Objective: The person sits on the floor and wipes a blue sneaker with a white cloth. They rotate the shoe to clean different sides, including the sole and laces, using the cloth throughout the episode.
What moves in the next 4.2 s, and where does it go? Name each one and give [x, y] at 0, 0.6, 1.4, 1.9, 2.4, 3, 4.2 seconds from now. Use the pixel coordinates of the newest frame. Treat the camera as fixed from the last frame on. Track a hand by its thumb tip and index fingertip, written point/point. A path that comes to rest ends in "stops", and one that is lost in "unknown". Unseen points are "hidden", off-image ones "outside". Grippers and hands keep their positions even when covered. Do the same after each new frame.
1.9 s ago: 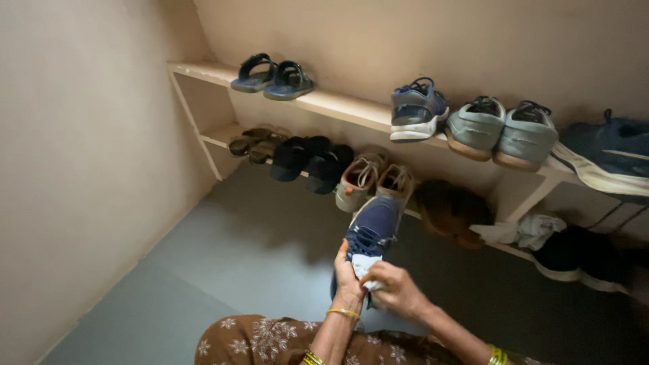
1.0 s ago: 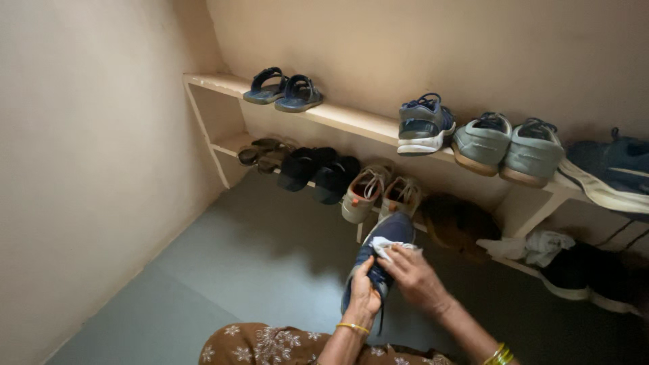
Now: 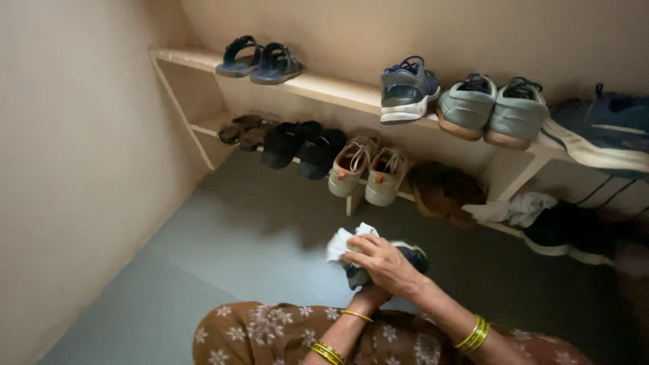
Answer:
blue sneaker with white sole: [393, 259] [361, 249] [348, 224] [323, 220] [323, 222] [364, 235] [360, 254]
white wiping cloth: [347, 242] [383, 217] [344, 250] [348, 276] [348, 295] [396, 212] [380, 219]
left hand: [400, 274]/[402, 261] [387, 259]/[389, 260] [322, 235]/[351, 234] [295, 228]/[314, 214] [301, 227]/[313, 213] [344, 227]/[363, 221] [394, 272]/[393, 271]
right hand: [370, 257]/[352, 253] [403, 235]/[390, 225] [364, 271]/[346, 262] [362, 299]/[346, 276] [364, 300]/[346, 288] [396, 232]/[383, 225] [396, 238]/[386, 231]

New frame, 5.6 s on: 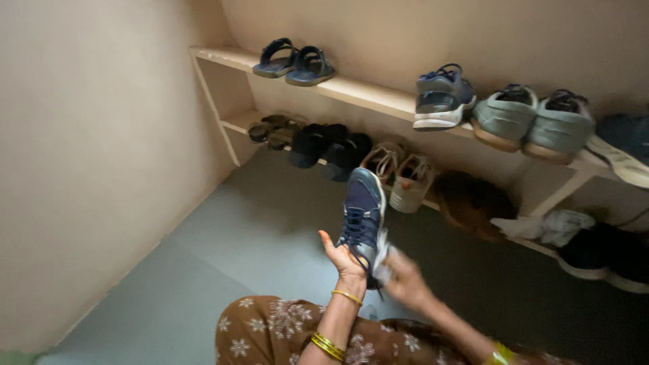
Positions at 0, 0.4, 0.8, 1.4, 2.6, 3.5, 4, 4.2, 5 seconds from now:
blue sneaker with white sole: [362, 223] [354, 229] [374, 229] [406, 252] [376, 268] [389, 294] [393, 232] [376, 239] [375, 245]
white wiping cloth: [381, 255] [386, 269] [392, 280] [438, 285] [390, 263] [421, 302] [416, 275] [414, 262] hidden
left hand: [319, 231]/[356, 215] [319, 232]/[350, 219] [339, 231]/[369, 220] [416, 292]/[406, 287] [384, 231]/[384, 248] [412, 261]/[409, 261] [406, 264]/[385, 278] [379, 256]/[390, 257] [363, 241]/[372, 241]
right hand: [383, 281]/[377, 266] [384, 275]/[386, 262] [380, 262]/[388, 260] [423, 251]/[424, 250] [393, 284]/[391, 270] [412, 300]/[399, 273] [406, 289]/[400, 282] [410, 284]/[401, 275] [393, 302]/[388, 298]

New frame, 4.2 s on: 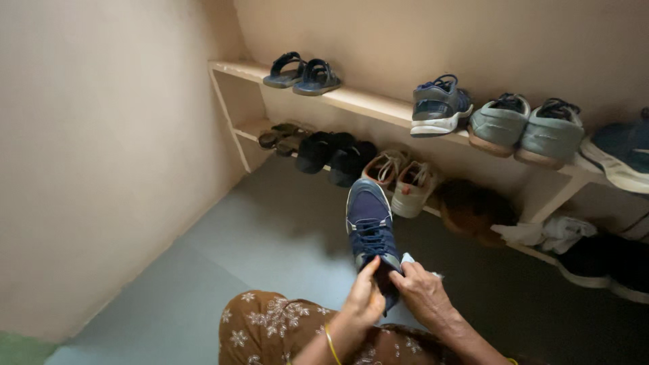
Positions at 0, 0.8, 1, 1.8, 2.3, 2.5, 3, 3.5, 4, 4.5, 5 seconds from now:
blue sneaker with white sole: [373, 238] [372, 246] [368, 246] [379, 268] [385, 259] [383, 255] [369, 241] [352, 235] [357, 235] [367, 249] [370, 256]
white wiping cloth: [410, 262] hidden hidden [408, 224] [445, 225] [402, 223] [384, 256] [369, 300] [371, 282] [398, 218] [409, 219]
left hand: [375, 255]/[386, 256] [362, 242]/[371, 242] [360, 244]/[369, 245] [410, 276]/[410, 267] [403, 269]/[401, 263] [398, 262]/[403, 263] [355, 246]/[366, 240] [333, 243]/[343, 233] [330, 237]/[346, 227] [354, 243]/[372, 235] [384, 262]/[392, 258]
right hand: [405, 283]/[396, 273] [388, 300]/[383, 295] [390, 301]/[381, 292] [421, 239]/[404, 228] [448, 237]/[438, 225] [411, 243]/[402, 237] [391, 277]/[386, 262] [376, 314]/[368, 299] [379, 287]/[370, 272] [394, 243]/[386, 230] [404, 237]/[392, 230]

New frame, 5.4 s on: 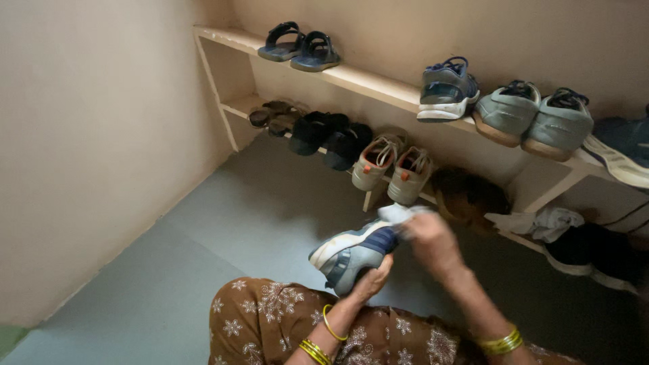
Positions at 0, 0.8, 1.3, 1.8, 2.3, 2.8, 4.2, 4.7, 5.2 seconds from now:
blue sneaker with white sole: [362, 250] [370, 263] [365, 253] [364, 234] [356, 216] [347, 214] [374, 246] [371, 250] [369, 258]
white wiping cloth: [400, 214] [358, 244] [369, 230] [396, 217] [372, 251] [370, 231] [391, 224] [392, 230] [394, 215]
left hand: [387, 259]/[383, 251] [402, 277]/[397, 264] [399, 269]/[394, 259] [368, 229]/[386, 227] [312, 220]/[349, 211] [303, 221]/[340, 210] [387, 246]/[397, 246] [402, 266]/[400, 268] [402, 280]/[402, 278]
right hand: [415, 232]/[404, 224] [377, 256]/[366, 252] [382, 250]/[370, 244] [396, 242]/[385, 229] [372, 267]/[367, 248] [376, 256]/[365, 237] [412, 234]/[400, 223] [408, 246]/[393, 231] [398, 248]/[382, 239]

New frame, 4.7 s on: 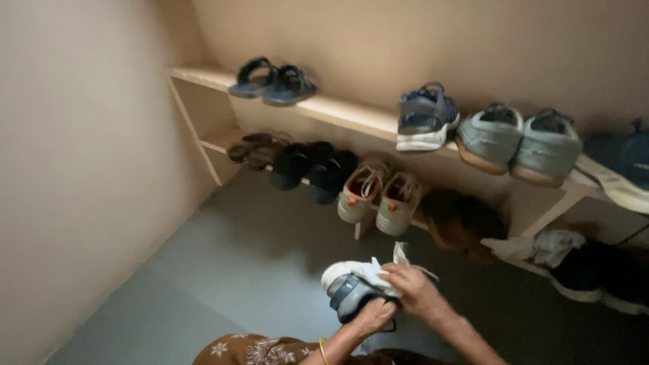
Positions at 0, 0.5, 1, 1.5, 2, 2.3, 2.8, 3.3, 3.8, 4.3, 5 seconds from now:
blue sneaker with white sole: [363, 289] [363, 295] [359, 299] [367, 288] [388, 289] [363, 285] [372, 277] [368, 268] [362, 259] [372, 262] [375, 269]
white wiping cloth: [379, 273] [380, 255] [375, 276] [396, 261] [417, 262] [388, 258] [419, 250] [394, 257] [383, 268] [387, 295] [393, 297]
left hand: [397, 305]/[396, 307] [400, 318]/[401, 315] [392, 312]/[392, 311] [395, 301]/[389, 310] [410, 319]/[408, 314] [393, 308]/[393, 302] [387, 290]/[386, 282] [352, 257]/[374, 254] [331, 253]/[358, 248] [343, 255]/[367, 255] [381, 262]/[394, 265]
right hand: [398, 289]/[381, 275] [387, 294]/[368, 287] [382, 295]/[371, 280] [411, 275]/[394, 255] [417, 270]/[406, 253] [402, 273]/[386, 256] [424, 259]/[411, 242] [404, 263]/[391, 251] [382, 277]/[376, 267] [385, 304]/[363, 269] [398, 301]/[379, 271]

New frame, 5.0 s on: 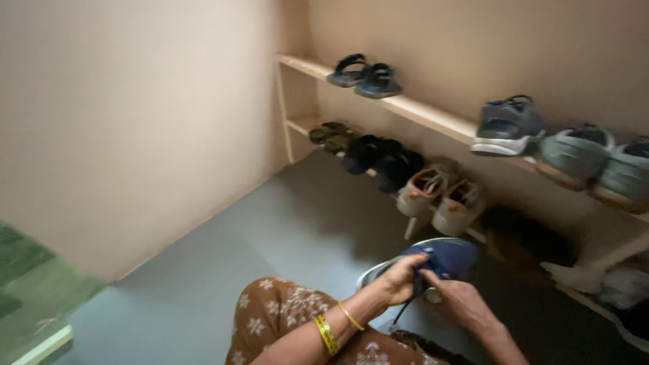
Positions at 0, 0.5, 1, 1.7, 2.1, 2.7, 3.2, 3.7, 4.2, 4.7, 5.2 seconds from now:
blue sneaker with white sole: [421, 264] [433, 295] [425, 284] [407, 273] [405, 279] [408, 259] [404, 259] [412, 258] [413, 258] [396, 249] [392, 243]
white wiping cloth: [433, 295] [460, 283] [441, 280] [435, 268] [430, 273] [457, 262] hidden hidden hidden hidden [438, 294]
left hand: [429, 256]/[441, 264] [423, 299]/[420, 298] [408, 262]/[422, 282] [405, 245]/[404, 255] [410, 251]/[400, 262] [390, 233]/[398, 242] [386, 238]/[394, 242] [420, 305]/[424, 296] [431, 288]/[433, 283] [378, 252]/[390, 250] [385, 249]/[386, 241]
right hand: [437, 300]/[424, 268] [454, 292]/[449, 263] [414, 297]/[416, 292] [436, 273]/[436, 271] [430, 278]/[430, 274] [462, 261]/[461, 256] [412, 317]/[410, 314] [424, 280]/[439, 274] [432, 287]/[436, 275] [412, 286]/[414, 275] [449, 265]/[437, 264]

